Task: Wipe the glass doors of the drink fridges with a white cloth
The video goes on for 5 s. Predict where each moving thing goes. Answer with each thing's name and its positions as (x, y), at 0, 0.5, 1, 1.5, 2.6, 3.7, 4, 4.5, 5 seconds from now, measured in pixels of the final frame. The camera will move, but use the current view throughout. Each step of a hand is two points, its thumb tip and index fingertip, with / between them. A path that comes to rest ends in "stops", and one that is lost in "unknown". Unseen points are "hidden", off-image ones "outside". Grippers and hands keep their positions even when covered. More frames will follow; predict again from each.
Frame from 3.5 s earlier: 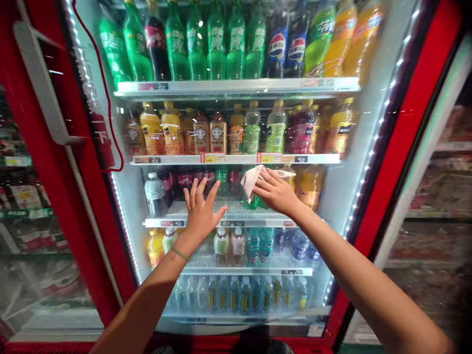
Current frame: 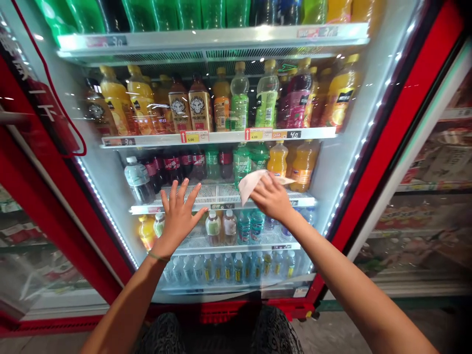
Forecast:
white cloth: (254, 184) (238, 166) (203, 191) (196, 192) (146, 189) (103, 188) (122, 209) (160, 226) (186, 214)
left hand: (206, 206)/(201, 185) (190, 210)/(181, 190) (176, 213)/(163, 194) (170, 216)/(160, 198) (141, 230)/(116, 214) (113, 250)/(109, 234) (106, 259)/(102, 244) (110, 250)/(115, 237) (143, 262)/(149, 251)
right hand: (250, 197)/(241, 192) (230, 187)/(222, 179) (207, 201)/(197, 196) (196, 202)/(184, 201) (148, 204)/(138, 204) (106, 205)/(95, 203) (125, 224)/(113, 222) (159, 240)/(150, 231) (186, 224)/(179, 219)

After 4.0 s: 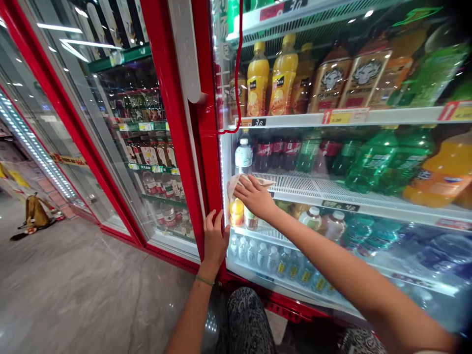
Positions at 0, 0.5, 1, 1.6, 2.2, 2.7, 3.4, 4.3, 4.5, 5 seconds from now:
white cloth: (239, 185) (268, 210) (306, 205) (370, 216) (414, 219) outside outside outside outside outside
left hand: (227, 225)/(223, 211) (241, 220)/(241, 209) (271, 240)/(273, 231) (311, 250)/(311, 236) (341, 257)/(347, 248) (375, 246)/(388, 234) (415, 243)/(453, 238) (411, 244)/(453, 240) (413, 244)/(454, 240) (414, 244)/(468, 241)
right hand: (240, 199)/(232, 195) (267, 222)/(260, 211) (306, 216)/(297, 208) (372, 226)/(364, 219) (404, 231)/(396, 219) outside outside outside outside outside

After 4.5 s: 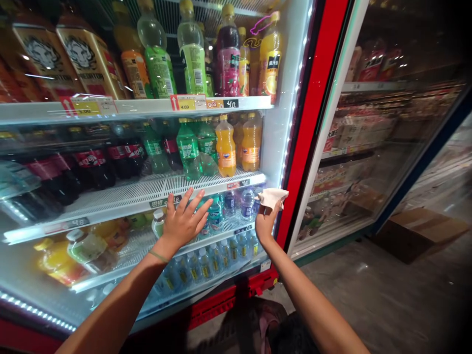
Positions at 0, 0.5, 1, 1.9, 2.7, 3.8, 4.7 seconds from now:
white cloth: (271, 198) (253, 195) (271, 205) (256, 224) (228, 209) (213, 232) (191, 228)
left hand: (205, 214)/(213, 203) (206, 215)/(214, 201) (207, 217)/(214, 201) (209, 226)/(221, 214) (184, 232)/(194, 219) (173, 243)/(177, 225) (139, 247)/(140, 226)
right hand: (258, 207)/(268, 194) (251, 205)/(251, 192) (257, 216)/(266, 201) (249, 232)/(245, 228) (224, 215)/(222, 206) (211, 238)/(207, 239) (193, 239)/(185, 233)

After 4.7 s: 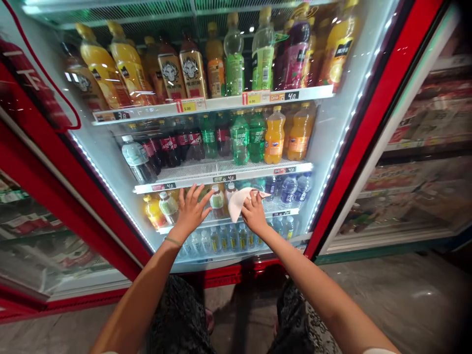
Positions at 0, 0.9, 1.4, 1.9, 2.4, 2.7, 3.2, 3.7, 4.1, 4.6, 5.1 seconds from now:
white cloth: (242, 202) (224, 210) (222, 213) (209, 213) (199, 196) (191, 196) (167, 203) (142, 199) (134, 203) (150, 230) (174, 214)
left hand: (210, 207)/(213, 191) (197, 212)/(200, 194) (197, 219)/(198, 204) (183, 226)/(182, 214) (171, 223)/(164, 212) (164, 225)/(156, 214) (150, 225)/(143, 216) (129, 231)/(133, 221) (118, 240)/(124, 231) (121, 245)/(127, 235) (135, 241)/(137, 232)
right hand: (243, 210)/(237, 205) (227, 214)/(220, 212) (219, 219)/(216, 213) (210, 217)/(203, 217) (192, 212)/(186, 206) (187, 209)/(178, 203) (166, 210)/(153, 210) (144, 209)/(132, 209) (139, 217)/(123, 216) (150, 237)/(139, 238) (176, 229)/(160, 227)

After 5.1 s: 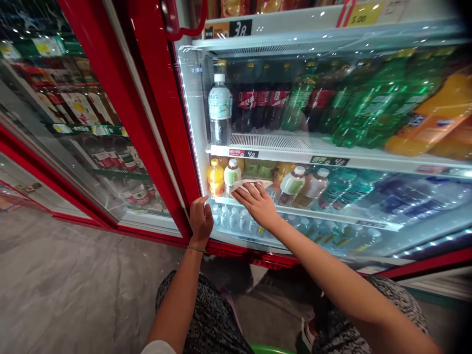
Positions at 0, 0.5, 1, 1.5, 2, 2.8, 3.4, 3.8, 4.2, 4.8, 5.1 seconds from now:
white cloth: (247, 188) (267, 204) (282, 217) (253, 214) (218, 221) (225, 230) (240, 227) (254, 218) (266, 242) (288, 247) (295, 233)
left hand: (208, 206)/(208, 196) (237, 208)/(239, 197) (244, 212)/(249, 202) (216, 204)/(222, 196) (197, 204)/(204, 196) (202, 205)/(208, 198) (222, 216)/(225, 212) (230, 225)/(234, 222) (245, 229)/(248, 227) (259, 232)/(266, 230) (263, 232)/(271, 229)
right hand: (245, 205)/(231, 198) (272, 212)/(257, 204) (281, 226)/(270, 216) (255, 223)/(242, 217) (221, 230)/(210, 225) (230, 235)/(217, 229) (244, 234)/(233, 227) (255, 229)/(245, 220) (266, 248)/(254, 241) (287, 252)/(276, 245) (297, 242)/(285, 235)

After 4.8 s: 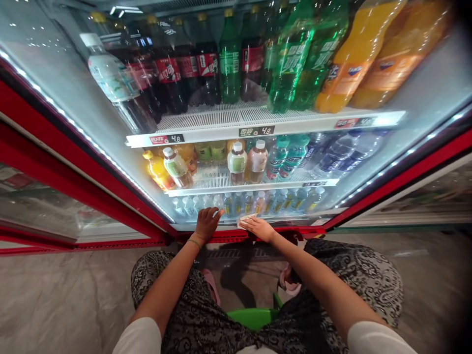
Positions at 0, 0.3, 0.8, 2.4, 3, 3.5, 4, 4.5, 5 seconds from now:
white cloth: (247, 221) (249, 208) (260, 222) (335, 196) (338, 217) (317, 209) (320, 210) (267, 218) (276, 222)
left hand: (215, 215)/(222, 212) (219, 214)/(226, 210) (231, 220)/(239, 214) (269, 208)/(278, 205) (271, 213)/(280, 211) (265, 216)/(273, 213) (247, 219)/(254, 214) stops
right hand: (247, 226)/(236, 223) (252, 216)/(239, 212) (265, 225)/(253, 223) (330, 200)/(345, 194) (325, 205)/(329, 199) (304, 210)/(311, 202) (309, 216)/(307, 207) (264, 226)/(256, 223) (270, 226)/(264, 224)

